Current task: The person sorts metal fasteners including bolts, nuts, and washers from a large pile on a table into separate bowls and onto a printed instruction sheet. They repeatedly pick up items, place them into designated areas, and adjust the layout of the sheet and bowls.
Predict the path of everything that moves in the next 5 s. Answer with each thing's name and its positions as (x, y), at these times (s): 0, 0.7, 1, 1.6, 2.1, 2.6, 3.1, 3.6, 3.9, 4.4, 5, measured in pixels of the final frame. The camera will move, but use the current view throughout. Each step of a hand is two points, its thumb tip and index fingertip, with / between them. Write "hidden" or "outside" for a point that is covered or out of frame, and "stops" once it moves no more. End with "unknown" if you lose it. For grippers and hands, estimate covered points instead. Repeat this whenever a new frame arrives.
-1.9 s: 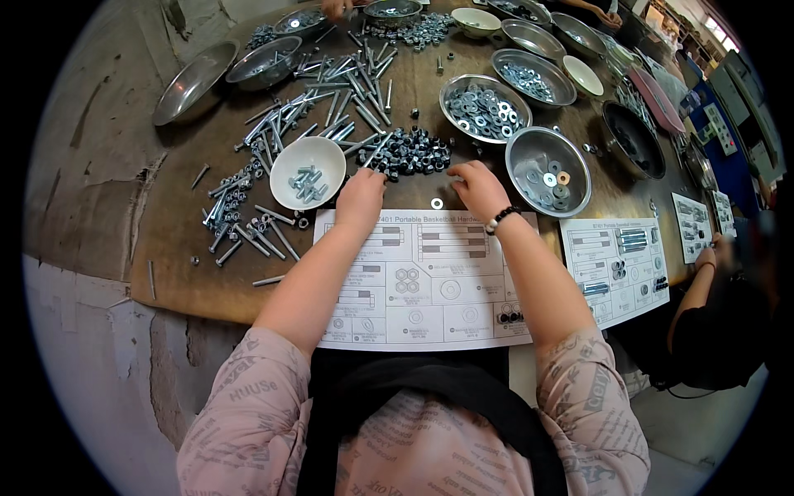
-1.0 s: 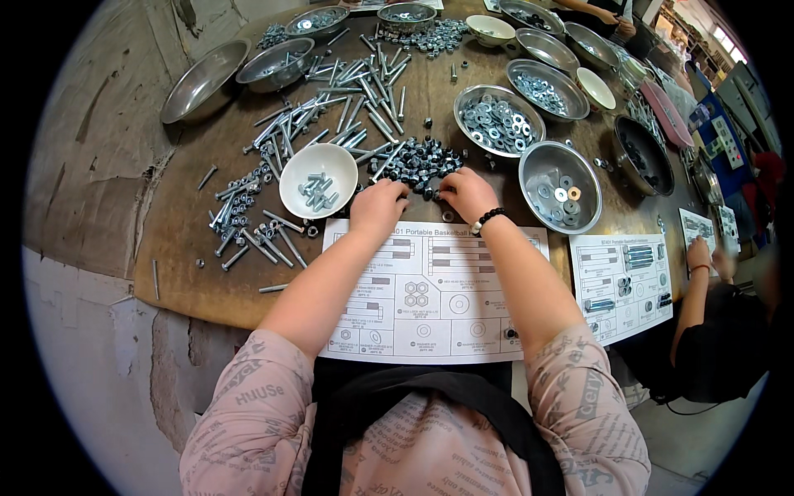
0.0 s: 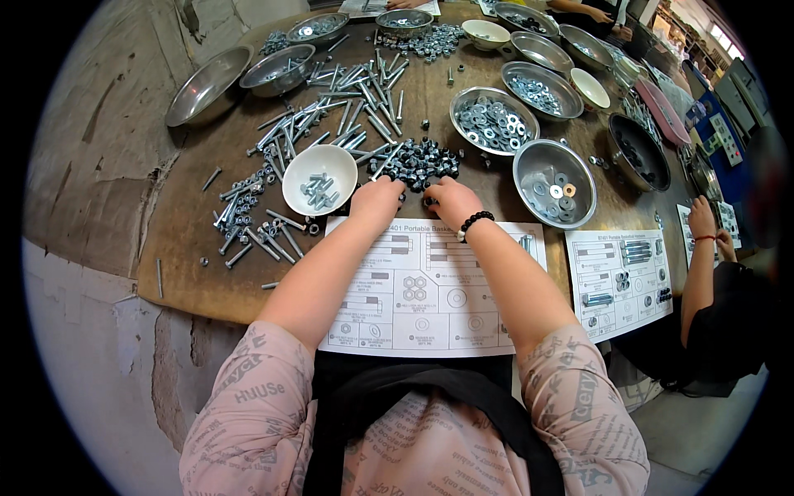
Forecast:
small bunch of dark lock nuts: (401, 196) (496, 277) (509, 308) (513, 312) stops
small bunch of dark lock nuts: (429, 201) (522, 288) (530, 305) (529, 312) stops
left hand: (395, 203)/(400, 195) (485, 286)/(497, 272) (499, 311)/(510, 301) (504, 309)/(515, 305) (484, 298)/(497, 289) (395, 266)/(403, 242) (395, 267)/(401, 240) (401, 269)/(408, 242) (403, 265)/(408, 238) (405, 266)/(409, 240) (405, 271)/(409, 244)
right hand: (433, 208)/(428, 199) (521, 297)/(518, 285) (533, 313)/(530, 302) (537, 313)/(534, 306) (526, 290)/(529, 283) (430, 252)/(430, 238) (389, 330)/(395, 327) (394, 330)/(401, 329) (399, 333)/(403, 330) (473, 274)/(471, 264) (569, 197)/(570, 200)

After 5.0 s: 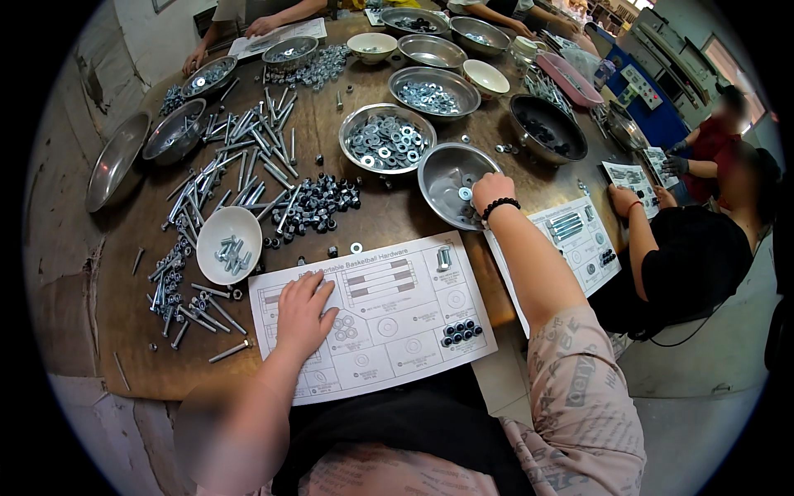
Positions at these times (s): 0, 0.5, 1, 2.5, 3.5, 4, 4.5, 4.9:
large flat washer: hidden (467, 192) (460, 287) (441, 312) (441, 312) (441, 312) (441, 312) hidden
bunch of long silver bolts: hidden hidden hidden hidden (239, 317) (227, 359) (350, 273) (432, 246)
small bunch of long silver bolts: hidden hidden hidden hidden (210, 292) (210, 278) (225, 286) (207, 310)
right hand: (482, 192)/(484, 194) (474, 197)/(470, 193) (462, 285)/(457, 272) (295, 342)/(290, 330) (249, 311)/(249, 309) (237, 341)/(224, 339) (347, 289)/(336, 279) (434, 247)/(423, 240)

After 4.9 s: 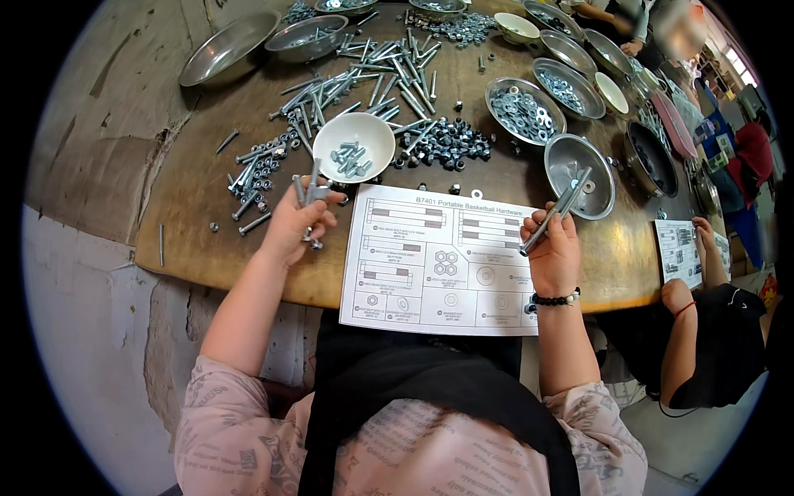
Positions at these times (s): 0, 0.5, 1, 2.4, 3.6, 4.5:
bunch of long silver bolts: (555, 213) (576, 227) (576, 229) (484, 220) (498, 227) (489, 225)
small bunch of long silver bolts: (308, 201) (452, 180) (460, 186) (469, 236) (492, 240) (486, 240)
left hand: (323, 198)/(322, 181) (457, 194)/(454, 190) (445, 187)/(453, 179) (444, 247)/(451, 216) (483, 249)/(486, 218) (446, 185)/(448, 177)
right hand: (557, 215)/(548, 205) (573, 230)/(566, 221) (573, 233)/(566, 227) (504, 229)/(503, 217) (555, 214)/(529, 200) (552, 206)/(529, 197)

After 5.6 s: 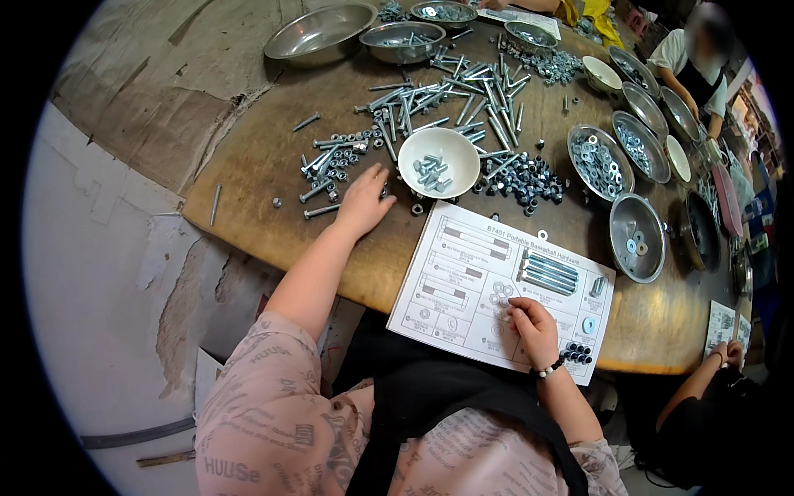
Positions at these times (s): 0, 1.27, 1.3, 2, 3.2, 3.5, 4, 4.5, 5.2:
four silver hex nuts: hidden (377, 228) (379, 230) (373, 226) (387, 223) (448, 256) (499, 292) stops
left hand: (390, 198)/(384, 170) (381, 235)/(377, 219) (385, 237)/(383, 219) (373, 243)/(373, 213) (385, 232)/(394, 217) (444, 264)/(455, 250) (488, 309)/(507, 281) (488, 306)/(507, 280) (401, 239)/(403, 221)
right hand: (514, 313)/(510, 303) (515, 313)/(509, 304) (515, 314)/(509, 304) (515, 311)/(510, 302) (533, 320)/(527, 311) (532, 325)/(526, 316) (524, 327)/(518, 318) stops

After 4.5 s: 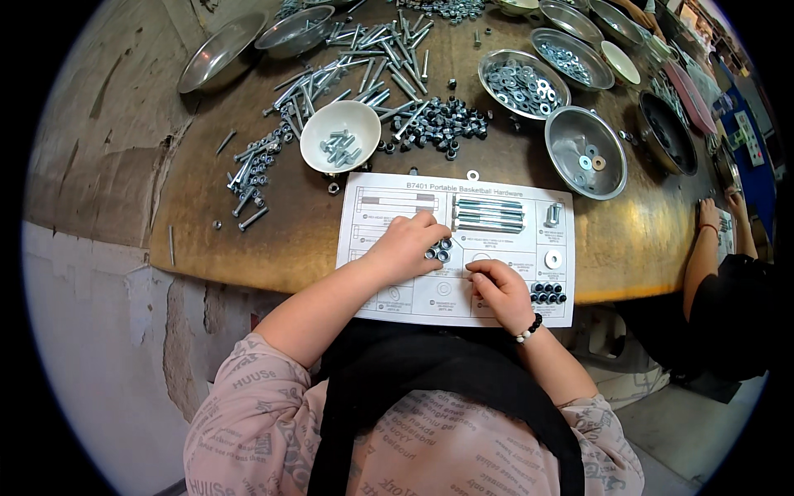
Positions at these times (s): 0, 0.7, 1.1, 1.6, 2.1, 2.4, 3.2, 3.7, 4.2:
left hand: (435, 265)/(446, 234) (325, 223)/(322, 206) (312, 229)/(311, 211) (248, 199)/(245, 190) (251, 204)/(232, 194) (309, 165)/(299, 136) (266, 239)/(250, 221) (276, 251)/(260, 231) (272, 247)/(258, 227)

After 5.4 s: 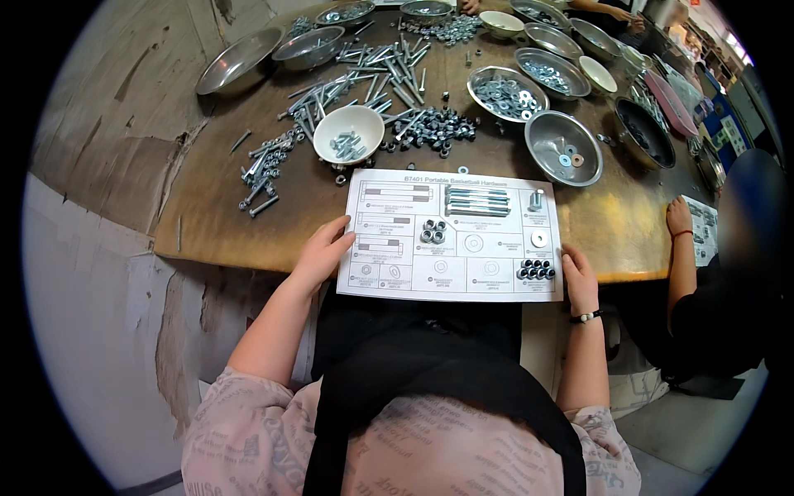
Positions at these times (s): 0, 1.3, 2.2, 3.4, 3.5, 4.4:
bunch of medium silver bolts: hidden (261, 166) (383, 237) (385, 251) (385, 252) (379, 245)
left hand: (350, 236)/(347, 220) (266, 175)/(255, 175) (372, 238)/(376, 228) (377, 258)/(379, 240) (377, 257)/(379, 241) (334, 233)/(332, 218)
right hand: (564, 256)/(561, 246) (585, 242)/(581, 239) (579, 242)/(576, 236) (578, 241)/(574, 236) (578, 242)/(575, 237) (578, 223)/(573, 219)

